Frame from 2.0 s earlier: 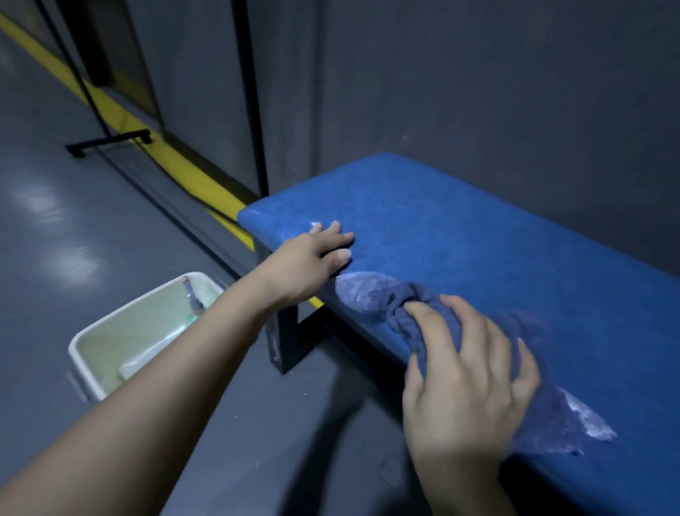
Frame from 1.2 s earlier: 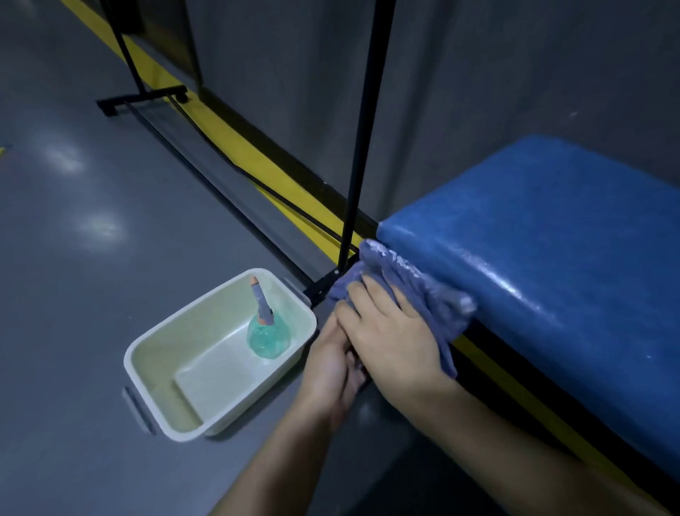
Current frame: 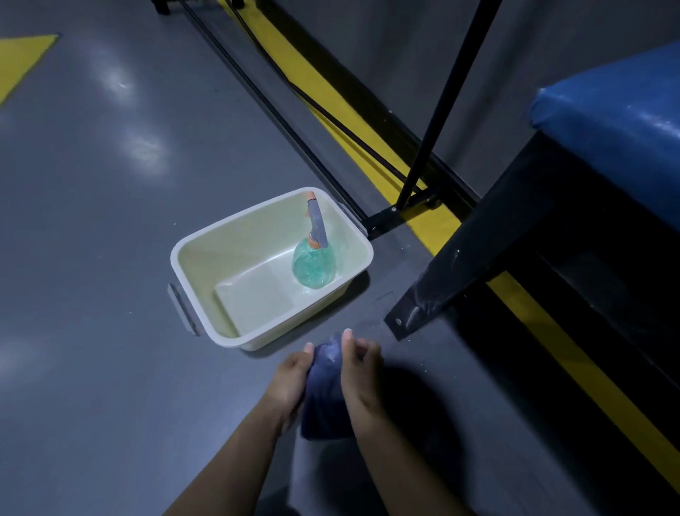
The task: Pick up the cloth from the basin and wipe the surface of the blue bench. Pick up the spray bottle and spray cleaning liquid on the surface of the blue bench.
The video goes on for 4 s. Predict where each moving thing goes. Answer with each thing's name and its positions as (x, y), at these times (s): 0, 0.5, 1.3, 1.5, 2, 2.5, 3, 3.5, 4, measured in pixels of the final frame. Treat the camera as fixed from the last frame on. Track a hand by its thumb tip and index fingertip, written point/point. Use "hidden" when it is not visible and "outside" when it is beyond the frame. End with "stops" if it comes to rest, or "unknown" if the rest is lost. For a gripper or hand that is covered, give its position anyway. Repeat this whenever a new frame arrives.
blue-purple cloth: (326, 388) (309, 388) (315, 392) (315, 392) (315, 392) (315, 392) (315, 392) hidden hidden
green spray bottle: (314, 252) (314, 252) (314, 252) (307, 252) (292, 231) (377, 103) hidden hidden hidden
left hand: (314, 346)/(330, 369) (302, 390)/(283, 360) (300, 295)/(293, 273) (296, 309)/(295, 305) (252, 257)/(275, 261) (321, 158)/(348, 162) unknown
right hand: (340, 332)/(344, 343) (342, 382)/(338, 360) (306, 229)/(326, 204) (302, 230)/(312, 225) (308, 191)/(306, 201) outside unknown

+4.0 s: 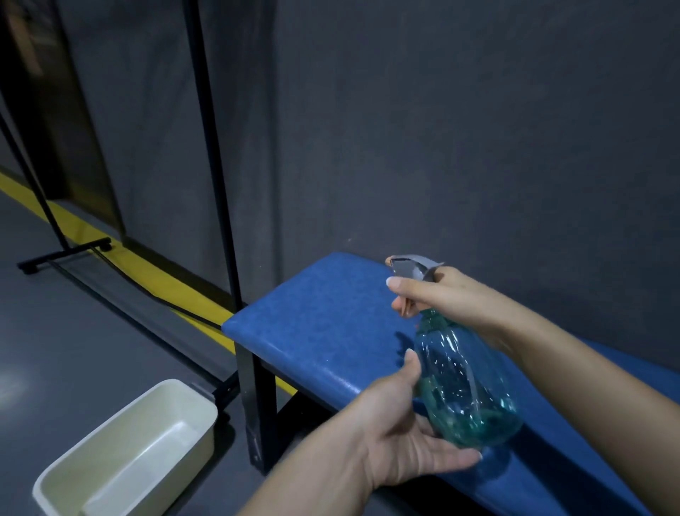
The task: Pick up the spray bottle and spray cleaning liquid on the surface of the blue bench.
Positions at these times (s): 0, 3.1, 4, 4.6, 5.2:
green spray bottle: (459, 370) hidden outside outside outside

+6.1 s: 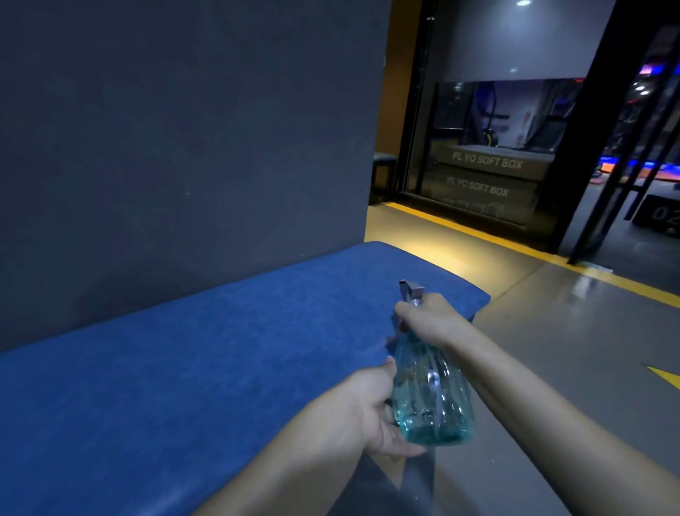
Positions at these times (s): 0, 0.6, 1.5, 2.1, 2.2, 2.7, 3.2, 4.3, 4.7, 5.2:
green spray bottle: (428, 380) (403, 320) (417, 330) (432, 341) (431, 342) (417, 394) (374, 350) outside hidden hidden
left hand: (395, 358)/(427, 398) (364, 307)/(393, 334) (379, 315)/(409, 349) (388, 312)/(405, 348) (390, 313)/(411, 349) (386, 356)/(423, 398) (343, 342)/(368, 359) outside unknown
right hand: (394, 311)/(399, 319) (393, 262)/(400, 269) (399, 276)/(405, 282) (440, 282)/(444, 291) (436, 285)/(439, 294) (404, 325)/(411, 331) (354, 279)/(368, 291) outside unknown

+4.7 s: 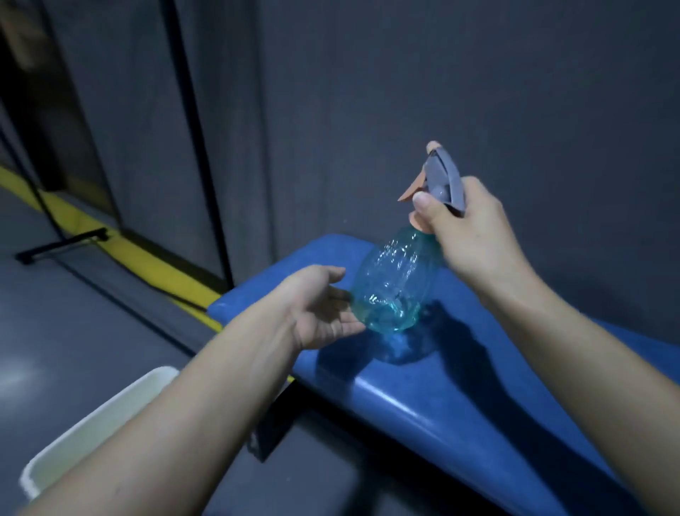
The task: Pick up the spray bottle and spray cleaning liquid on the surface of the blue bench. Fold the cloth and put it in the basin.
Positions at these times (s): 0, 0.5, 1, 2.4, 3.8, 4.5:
green spray bottle: (402, 266) (225, 273) (156, 340) (169, 420) stops
left hand: (346, 273)/(369, 298) (179, 288)/(206, 308) (124, 362)/(151, 369) (141, 414)/(153, 427) outside outside
right hand: (415, 191)/(422, 193) (214, 216)/(222, 215) (135, 305)/(142, 307) (160, 403)/(163, 402) outside (188, 508)/(192, 501)

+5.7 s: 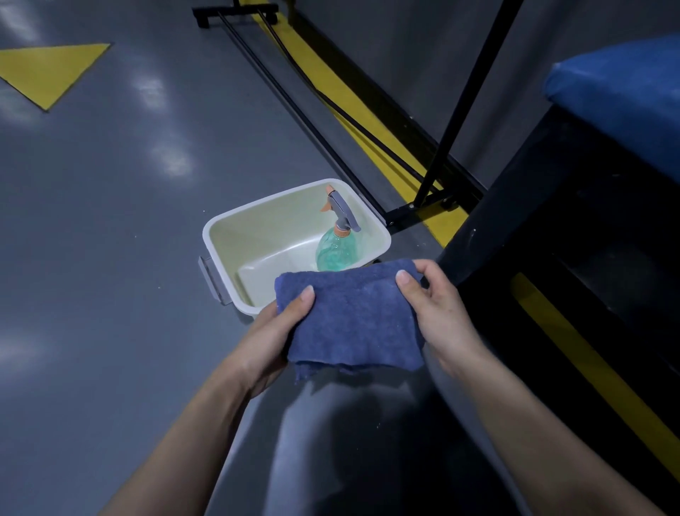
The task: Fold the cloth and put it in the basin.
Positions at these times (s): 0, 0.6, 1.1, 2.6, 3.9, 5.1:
blue-purple cloth: (353, 319) (344, 378) (336, 382) (337, 390) (290, 226) (268, 271)
left hand: (312, 288)/(332, 290) (335, 377)/(336, 352) (318, 451)/(318, 394) (302, 381)/(300, 388) (274, 212)/(264, 184) (271, 280)/(265, 287)
right hand: (396, 271)/(392, 271) (370, 364)/(376, 328) (359, 410)/(354, 382) (363, 374)/(375, 382) (299, 245)/(305, 217) (289, 282)/(290, 279)

